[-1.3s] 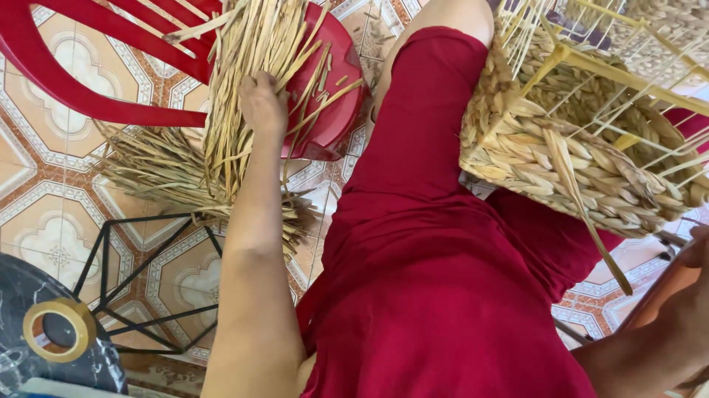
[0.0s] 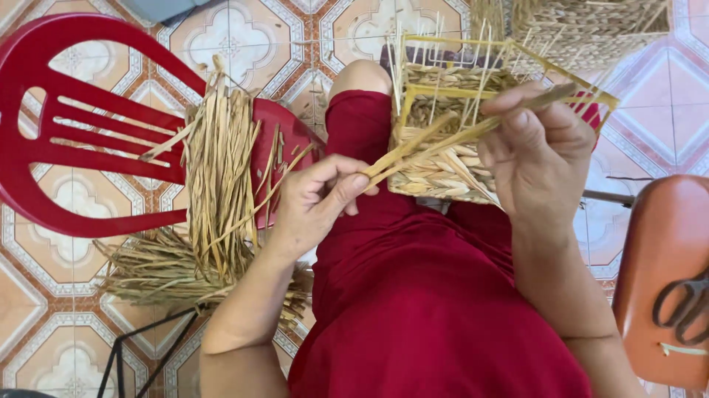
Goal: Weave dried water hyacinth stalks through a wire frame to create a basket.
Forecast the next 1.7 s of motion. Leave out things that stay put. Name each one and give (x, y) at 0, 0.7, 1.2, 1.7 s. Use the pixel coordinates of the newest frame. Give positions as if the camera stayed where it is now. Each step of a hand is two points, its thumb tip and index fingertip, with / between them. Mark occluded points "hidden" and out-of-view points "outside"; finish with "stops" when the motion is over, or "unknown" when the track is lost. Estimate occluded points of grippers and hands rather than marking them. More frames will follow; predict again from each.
dried water hyacinth stalk: (460, 137) (456, 168) (513, 180) hidden
left hand: (365, 183)/(371, 174) (420, 186)/(426, 180) (475, 199)/(476, 184) (460, 143)/(460, 121)
right hand: (526, 111)/(506, 95) (475, 162)/(477, 127) (543, 167)/(532, 158) (643, 233)/(636, 207)

